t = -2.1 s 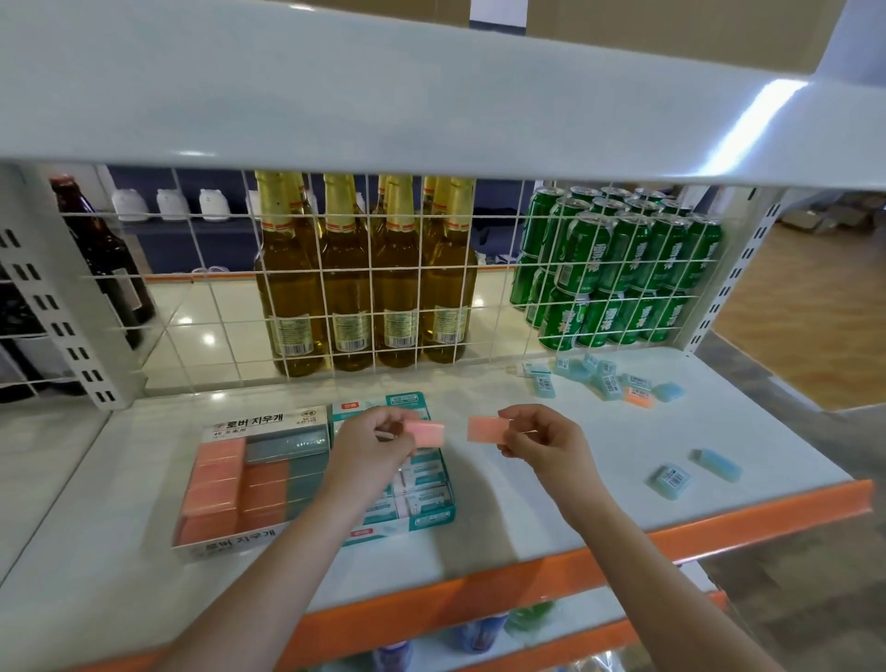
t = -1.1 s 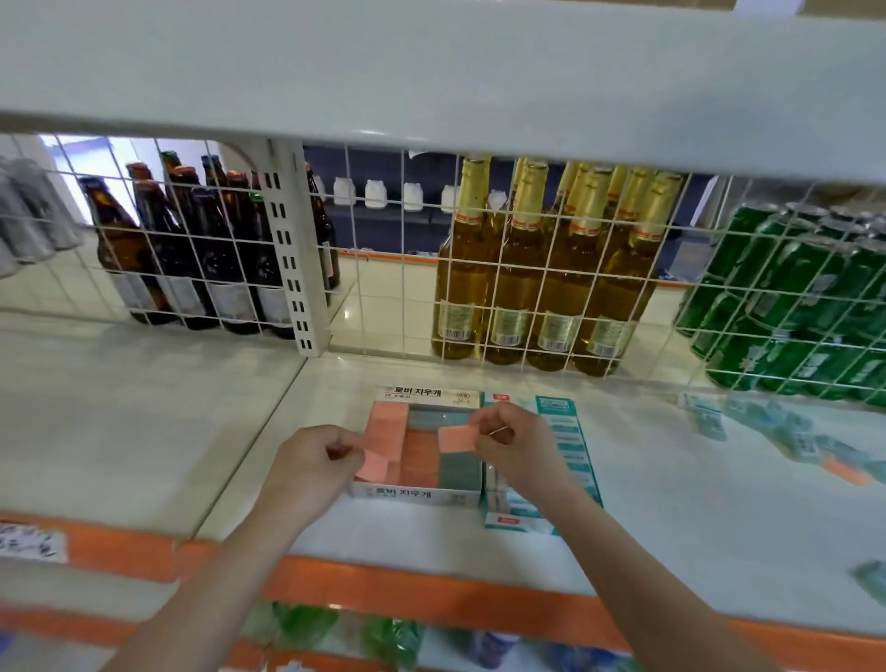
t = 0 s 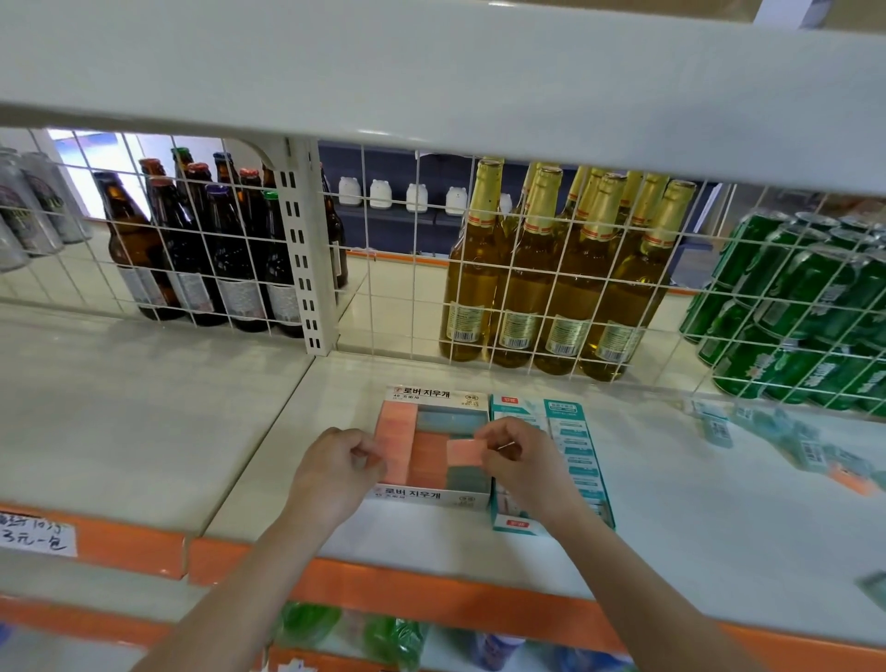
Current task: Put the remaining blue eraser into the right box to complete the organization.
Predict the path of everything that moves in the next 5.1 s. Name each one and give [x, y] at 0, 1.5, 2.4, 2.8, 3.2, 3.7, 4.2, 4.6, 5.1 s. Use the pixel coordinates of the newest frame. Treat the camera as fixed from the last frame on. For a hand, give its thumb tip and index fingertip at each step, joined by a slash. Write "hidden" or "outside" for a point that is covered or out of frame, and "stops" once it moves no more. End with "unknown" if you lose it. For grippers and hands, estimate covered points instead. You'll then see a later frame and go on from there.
pink eraser: [467, 452] [468, 428] [431, 416] stops
blue eraser: [717, 431] [717, 431] [717, 431] [717, 431] [717, 431] [717, 431] [717, 431] [725, 440] [725, 452]
left hand: [390, 463]/[387, 455] [408, 442]/[409, 443] [411, 416]/[413, 416] [411, 413]/[415, 413] [448, 408]/[453, 392] [616, 437]/[623, 433] [705, 437]/[701, 421] [730, 445]/[729, 417] [734, 455]/[721, 443]
right hand: [478, 445]/[470, 430] [479, 424]/[474, 412] [446, 407]/[439, 409] [445, 410]/[440, 403] [524, 402]/[516, 383] [705, 458]/[692, 433] [817, 476]/[822, 452] [812, 464]/[820, 452] [809, 477]/[802, 454]

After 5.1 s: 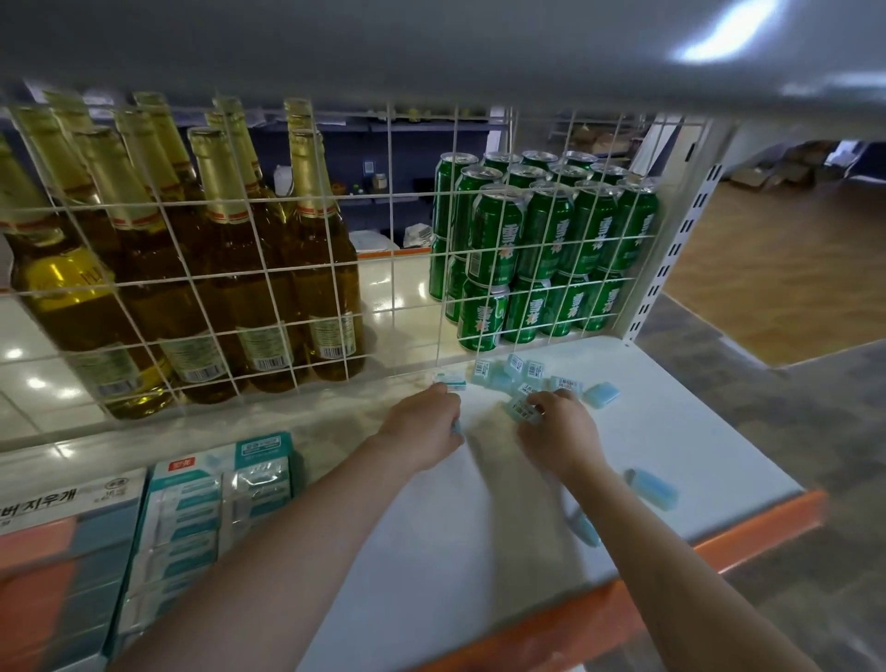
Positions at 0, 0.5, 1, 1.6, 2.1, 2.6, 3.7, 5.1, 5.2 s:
blue eraser: [458, 425] [450, 417] [421, 460] [400, 478] [378, 477] [365, 502] [377, 506] [369, 489] [353, 492]
blue eraser: [525, 407] [502, 420] [479, 433] [461, 455] [444, 466] [445, 474] [474, 490] [448, 479] [433, 477]
left hand: [463, 428]/[453, 416] [452, 410]/[453, 414] [416, 433]/[429, 438] [387, 448]/[396, 449] [358, 462]/[368, 433] [363, 472]/[364, 450] [379, 519]/[383, 478] [349, 478]/[363, 462] [336, 481]/[349, 461]
right hand: [530, 424]/[527, 399] [523, 430]/[514, 426] [507, 431]/[490, 420] [491, 461]/[471, 441] [473, 468]/[457, 450] [472, 478]/[456, 454] [482, 509]/[474, 485] [478, 479]/[463, 463] [466, 478]/[449, 462]

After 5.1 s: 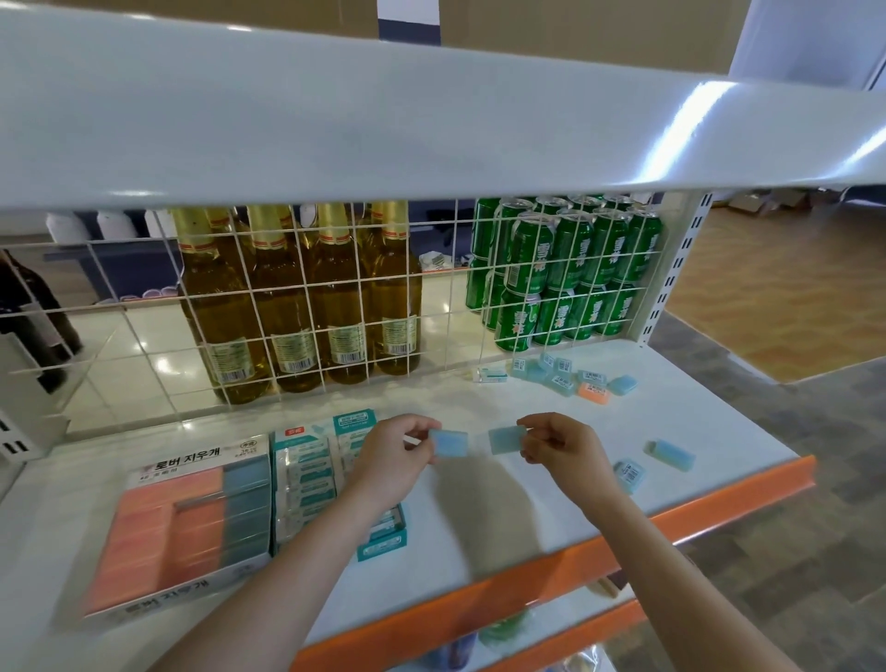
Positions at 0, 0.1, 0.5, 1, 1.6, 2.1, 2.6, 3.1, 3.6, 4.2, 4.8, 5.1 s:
blue eraser: [448, 443] [437, 445] [366, 451] [229, 475] [192, 517] [235, 504] [231, 500] hidden hidden hidden hidden hidden
blue eraser: [507, 439] [495, 436] [429, 433] [350, 451] [279, 470] [297, 463] [292, 464] [236, 518] [239, 532] hidden hidden hidden
left hand: [432, 436]/[444, 422] [423, 437]/[434, 421] [353, 444]/[362, 429] [205, 468]/[216, 448] [169, 514]/[179, 497] [223, 487]/[227, 464] [231, 482]/[238, 470] [188, 495]/[201, 476] [184, 497]/[203, 480] [205, 486]/[220, 467] [413, 445]/[422, 439] [477, 448]/[484, 446]
right hand: [531, 439]/[519, 426] [521, 438]/[508, 424] [453, 433]/[441, 417] [368, 439]/[354, 428] [285, 463]/[276, 445] [309, 457]/[298, 439] [302, 461]/[293, 441] [242, 508]/[236, 480] [237, 519]/[234, 485] [286, 480]/[279, 477] [499, 455]/[487, 449] [566, 455]/[554, 445]

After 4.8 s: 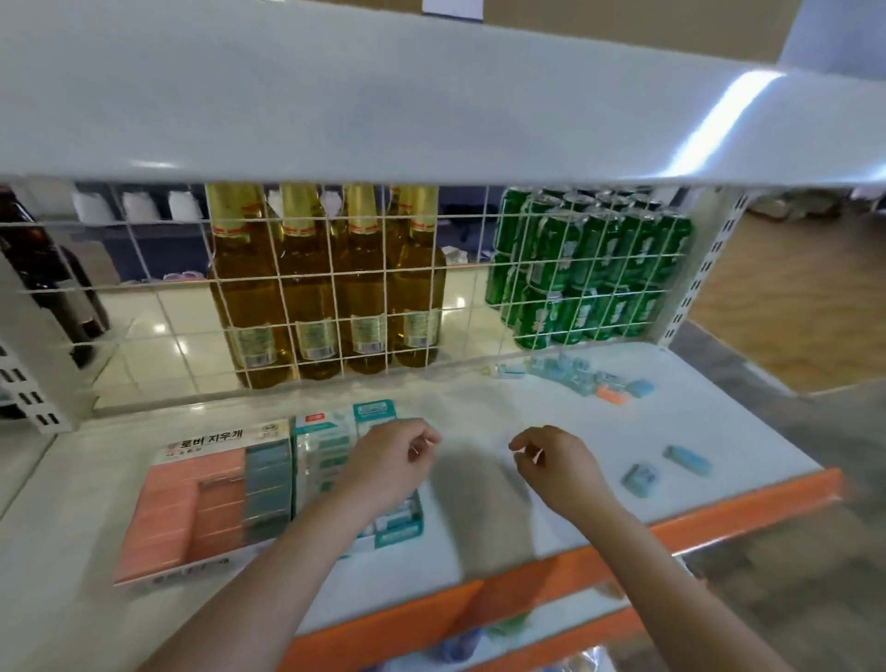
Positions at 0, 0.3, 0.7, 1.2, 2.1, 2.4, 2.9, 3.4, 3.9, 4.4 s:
white eraser in teal sleeve: [509, 370] [509, 370] [509, 370] [509, 370] [509, 370] [517, 376] [526, 411] [526, 418] [519, 421] [499, 428]
pink eraser: [611, 395] [611, 395] [611, 395] [611, 395] [613, 395] [612, 405] [585, 422] [592, 430] [558, 424] [546, 430]
left hand: [436, 437]/[444, 431] [499, 443]/[505, 441] [520, 440]/[526, 440] [535, 420]/[538, 413] [518, 391]/[508, 359] [518, 385]/[512, 364] [518, 407]/[518, 406] [524, 420]/[526, 404] [504, 402]/[518, 405] [479, 424]/[497, 410]
right hand: [520, 451]/[507, 444] [587, 455]/[575, 445] [661, 451]/[639, 440] [673, 453]/[655, 439] [618, 414]/[612, 388] [619, 411]/[614, 408] [590, 416]/[596, 423] [608, 435]/[598, 437] [581, 425]/[563, 410] [568, 436]/[554, 418]

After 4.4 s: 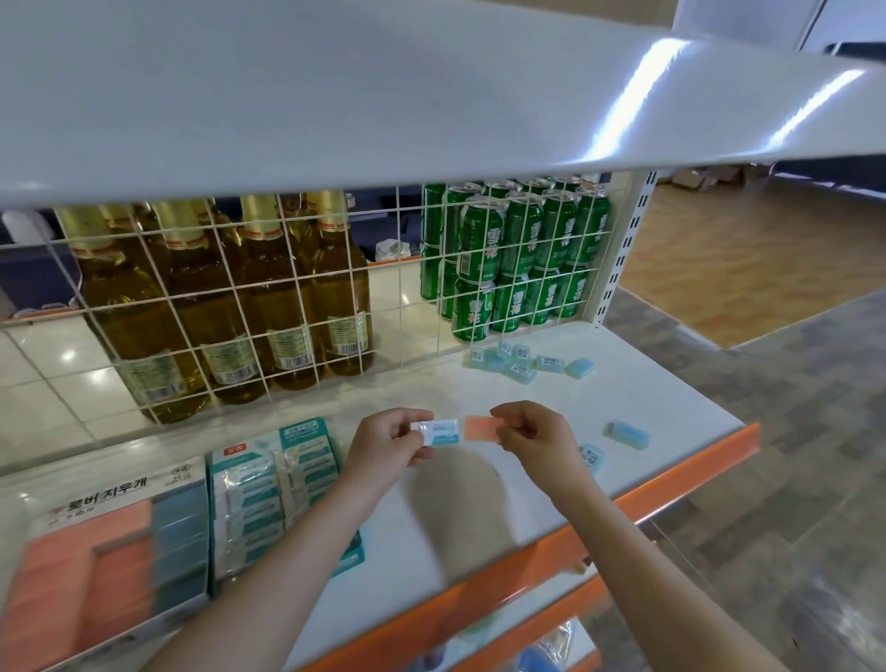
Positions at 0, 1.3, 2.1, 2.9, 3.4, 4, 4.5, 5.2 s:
white eraser in teal sleeve: [436, 432] [307, 486] [258, 570] [263, 581] hidden hidden hidden hidden
pink eraser: [483, 428] [403, 461] [361, 479] [362, 492] [333, 491] [221, 517] [197, 510] [193, 490]
left hand: [414, 431]/[431, 415] [304, 477]/[311, 458] [245, 563]/[254, 556] [289, 544]/[302, 525] [247, 544]/[260, 523] [38, 607]/[57, 569] [42, 580]/[48, 570] [56, 572]/[76, 554]
right hand: [506, 431]/[490, 415] [428, 453]/[412, 444] [388, 467]/[371, 457] [389, 476]/[371, 469] [358, 475]/[344, 464] [238, 494]/[230, 485] [216, 486]/[212, 476] [223, 466]/[206, 457]

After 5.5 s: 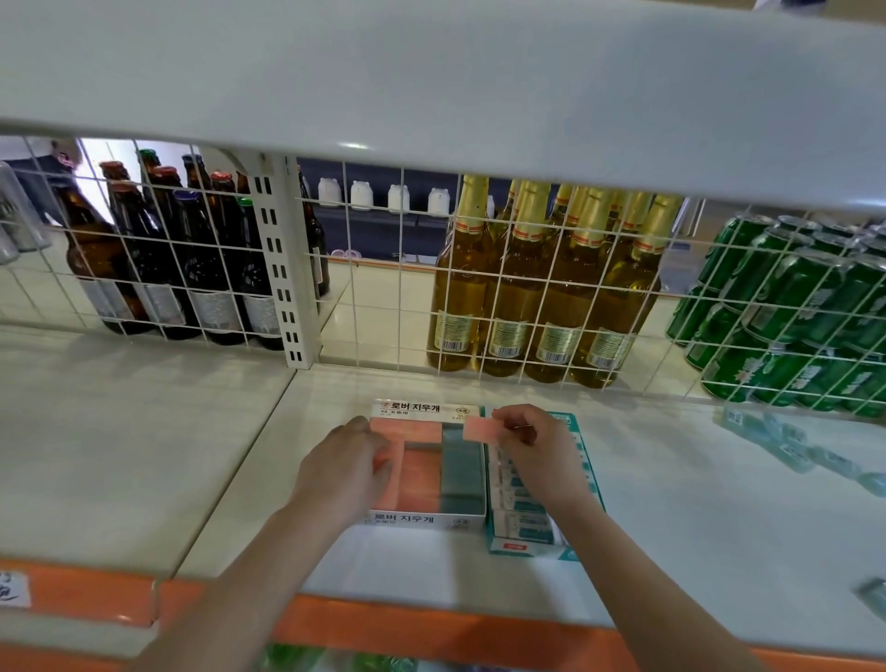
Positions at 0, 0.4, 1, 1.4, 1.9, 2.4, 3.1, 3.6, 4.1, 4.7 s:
pink eraser: [483, 430] [486, 435] [466, 426] [443, 443] [443, 433] [436, 421] [456, 416] [422, 455] stops
right hand: [504, 422]/[488, 408] [500, 422]/[487, 413] [481, 412]/[472, 401] [456, 429]/[448, 420] [459, 420]/[449, 408] [450, 408]/[445, 397] [472, 407]/[464, 394] [434, 439]/[428, 434] [429, 444]/[425, 443] [431, 449]/[428, 453]

